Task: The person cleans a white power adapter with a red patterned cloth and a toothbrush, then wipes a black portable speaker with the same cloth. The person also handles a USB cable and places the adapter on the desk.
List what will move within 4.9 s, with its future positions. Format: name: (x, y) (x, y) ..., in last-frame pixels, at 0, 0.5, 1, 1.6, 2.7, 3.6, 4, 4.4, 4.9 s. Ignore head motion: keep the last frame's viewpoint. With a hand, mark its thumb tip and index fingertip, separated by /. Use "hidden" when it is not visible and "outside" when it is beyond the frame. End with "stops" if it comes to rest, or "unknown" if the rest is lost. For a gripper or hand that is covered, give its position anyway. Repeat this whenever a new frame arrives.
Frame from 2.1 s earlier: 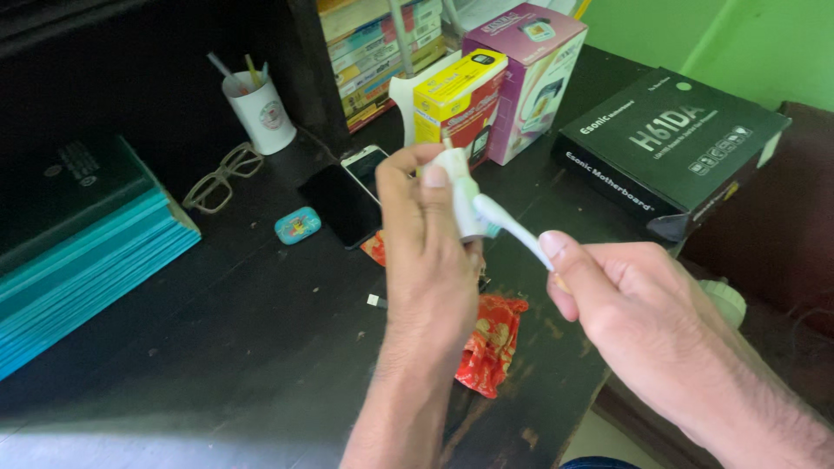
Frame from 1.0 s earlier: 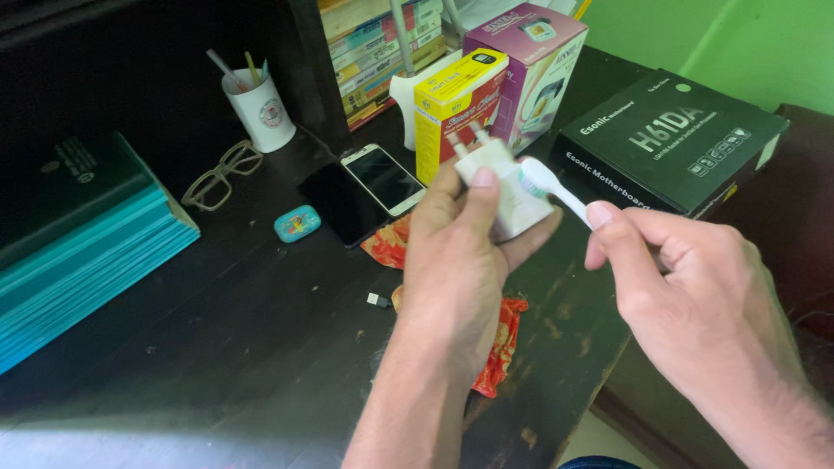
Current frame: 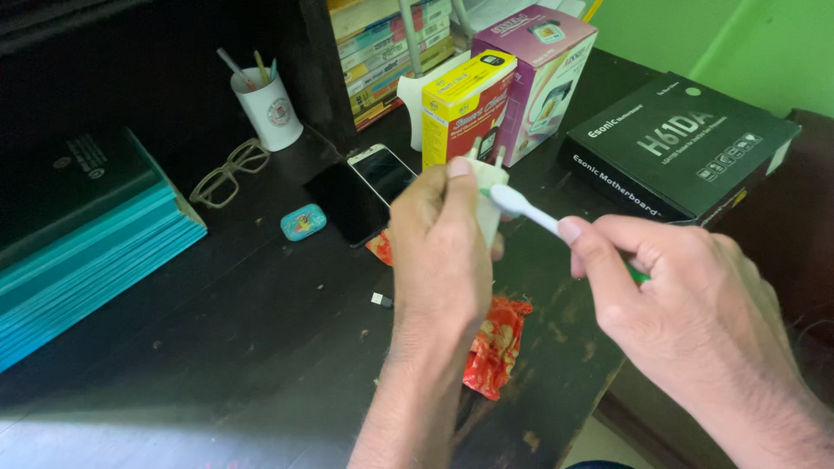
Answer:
white power adapter: (486, 202) (500, 194) (502, 198) (519, 214) (416, 216) (405, 212) (430, 223) (456, 233) (489, 247)
green and white toothbrush: (567, 231) (572, 215) (565, 223) (591, 214) (548, 270) (558, 311) stops
red patterned cloth: (490, 336) (490, 336) (490, 336) (490, 336) (490, 336) (470, 248) (501, 239) (492, 243) (523, 248)
left hand: (455, 152)/(501, 192) (534, 161)/(533, 188) (529, 180)/(522, 184) (478, 145)/(541, 217) (420, 202)/(407, 186) (387, 194)/(386, 182) (468, 200)/(471, 174) (474, 203)/(489, 189) (477, 206)/(494, 205)
right hand: (571, 238)/(579, 274) (583, 211)/(584, 236) (568, 230)/(579, 240) (595, 215)/(603, 229) (524, 283)/(554, 246) (526, 200)/(499, 188) (466, 188)/(459, 162) (490, 184)/(474, 209) (508, 204)/(531, 223)

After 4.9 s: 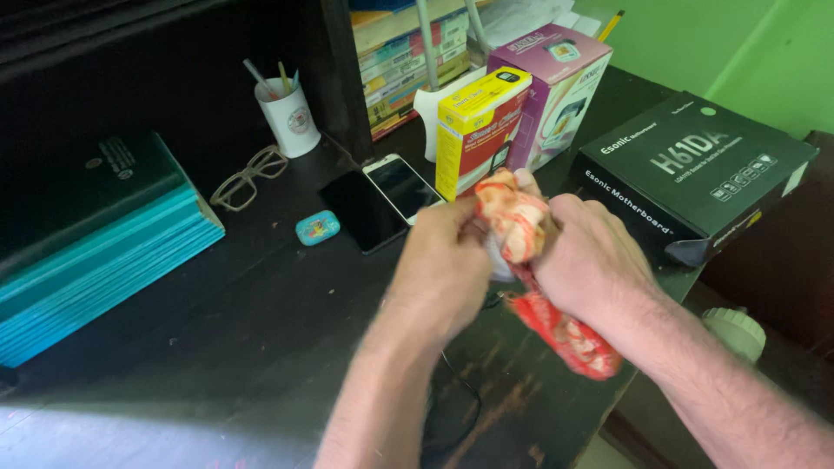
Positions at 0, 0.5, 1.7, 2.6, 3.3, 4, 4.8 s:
white power adapter: (495, 258) (469, 233) (392, 238) (439, 320) (470, 293) (543, 296) (460, 192)
red patterned cloth: (528, 261) (509, 236) (510, 253) (524, 260) stops
black USB cable: (389, 308) (389, 308) (389, 308) (389, 308) (475, 275) (546, 189) (543, 187)
left hand: (485, 217)/(501, 217) (446, 169)/(486, 217) (436, 238)/(420, 249) (442, 349)/(421, 316) (481, 296)/(467, 280) (566, 288)/(540, 237) (498, 185)/(459, 133)
right hand: (515, 216)/(538, 236) (562, 157)/(490, 181) (495, 280)/(497, 253) (473, 353)/(475, 331) (513, 253)/(487, 273) (538, 209)/(512, 208) (568, 197)/(533, 219)

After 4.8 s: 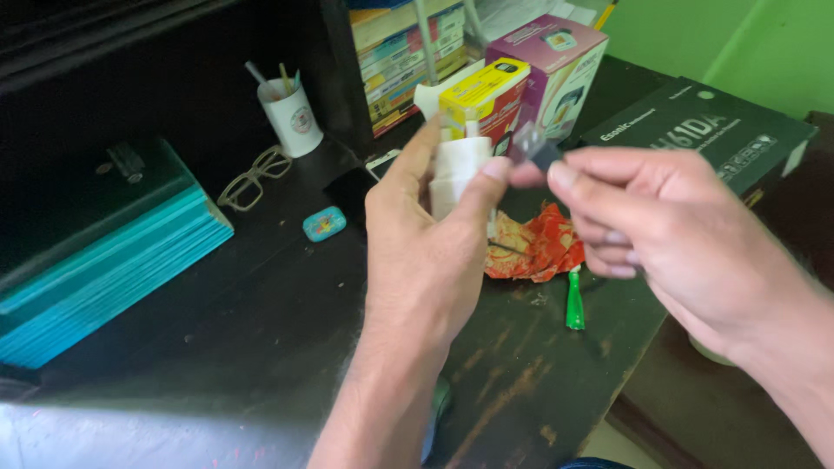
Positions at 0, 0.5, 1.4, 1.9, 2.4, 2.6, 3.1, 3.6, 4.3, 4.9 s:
white power adapter: (461, 176) (461, 203) (471, 203) (486, 201) (466, 199) (465, 194) (483, 206) (489, 192) (496, 199) (496, 206)
black USB cable: (541, 154) (540, 284) (541, 303) (536, 304) (534, 296) (536, 291) (538, 293) (528, 300) (539, 311) (536, 315)
left hand: (498, 166)/(458, 119) (461, 163)/(456, 144) (467, 164)/(455, 148) (473, 160)/(485, 147) (445, 180)/(445, 159) (455, 175)/(425, 148) (464, 187)/(472, 173) (478, 164)/(472, 149) (490, 183)/(487, 159) (490, 188)/(490, 179)
right hand: (566, 177)/(533, 200) (544, 252)/(539, 293) (554, 254)/(548, 294) (545, 251)/(536, 292) (535, 239)/(508, 259) (536, 231)/(514, 253) (541, 249)/(529, 274) (556, 200)/(546, 260) (524, 256)/(520, 258) (520, 258)/(520, 268)

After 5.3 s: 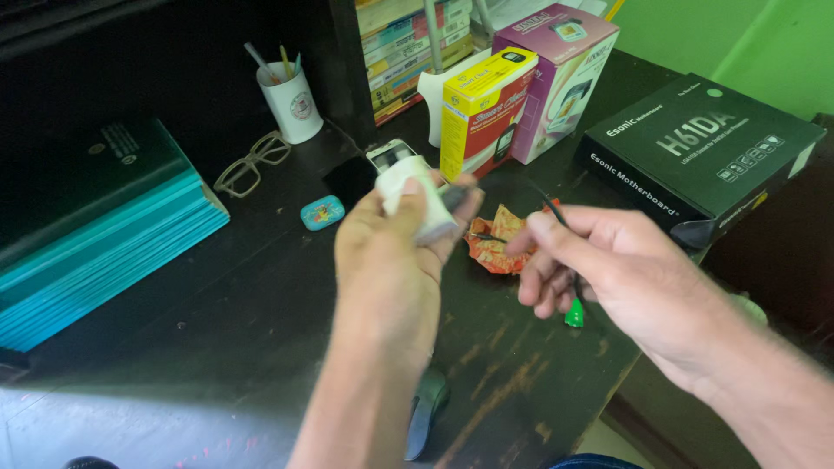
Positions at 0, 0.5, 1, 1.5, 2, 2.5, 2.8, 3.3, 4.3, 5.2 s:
white power adapter: (417, 199) (482, 219) (504, 256) (528, 318) (469, 201) (476, 218) (530, 285) (556, 296) (509, 221) (426, 261)
black USB cable: (553, 211) (525, 231) (528, 282) (541, 311) (474, 221) (506, 273) (546, 296) (572, 307) (541, 267) (459, 293)
left hand: (408, 173)/(434, 166) (479, 222)/(475, 207) (508, 252)/(490, 247) (528, 293)/(534, 307) (435, 177)/(479, 178) (485, 210)/(465, 195) (529, 277)/(528, 263) (561, 274)/(557, 279) (480, 195)/(507, 198) (442, 272)/(421, 241)
right hand: (537, 221)/(516, 258) (500, 302)/(522, 331) (522, 341)/(515, 361) (578, 253)/(579, 242) (522, 273)/(499, 271) (535, 290)/(542, 292) (613, 221)/(612, 196) (643, 162)/(643, 186) (545, 234)/(520, 244) (481, 242)/(457, 255)

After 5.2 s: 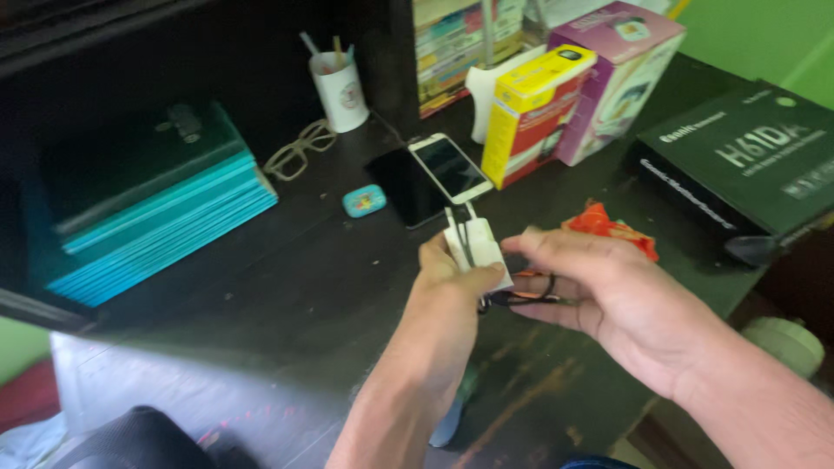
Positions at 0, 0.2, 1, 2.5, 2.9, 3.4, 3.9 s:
white power adapter: (478, 254) (452, 251) (342, 255) (322, 209) stops
black USB cable: (511, 289) (471, 282) (357, 266) (337, 214) stops
left hand: (495, 266)/(472, 234) (471, 257)/(475, 239) (343, 251)/(348, 253) (314, 222)/(317, 242) (246, 235)/(256, 257) (35, 375)/(39, 378) (99, 455)/outside
right hand: (537, 239)/(508, 251) (490, 262)/(477, 252) (418, 273)/(419, 259) (430, 281)/(432, 288) (388, 313)/(392, 317) (345, 361)/(351, 351) (339, 393)/(342, 380)

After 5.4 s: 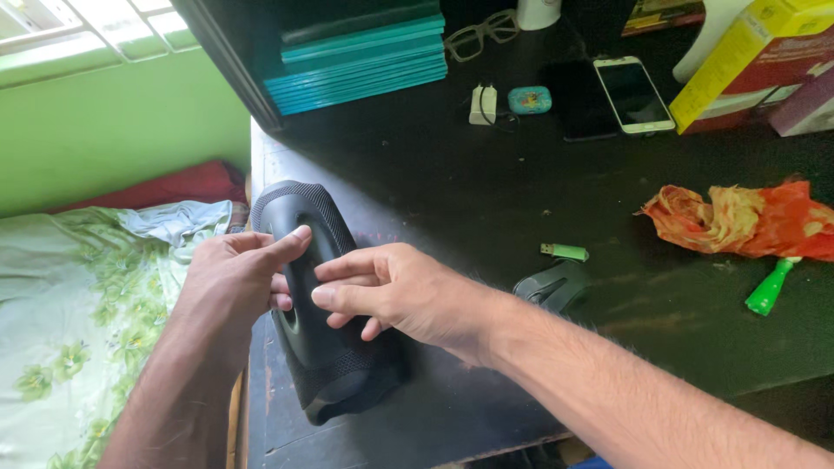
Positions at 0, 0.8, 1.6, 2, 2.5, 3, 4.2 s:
red patterned cloth: (739, 220) (739, 220) (739, 220) (739, 220) (739, 220) (739, 220) (760, 262)
black portable speaker: (319, 306) (524, 211) (753, 255) (743, 256) (720, 259) (707, 255) (686, 171)
left hand: (305, 235)/(297, 259) (513, 151)/(516, 166) (801, 174)/(779, 198) (786, 197)/(766, 207) (750, 176)/(718, 199) (709, 239)/(652, 178) (717, 214)/(668, 133)
right hand: (319, 293)/(316, 281) (554, 208)/(547, 168) (790, 245)/(802, 208) (781, 247)/(791, 215) (803, 237)/(781, 228) (795, 225)/(740, 239) (784, 271)/(789, 236)

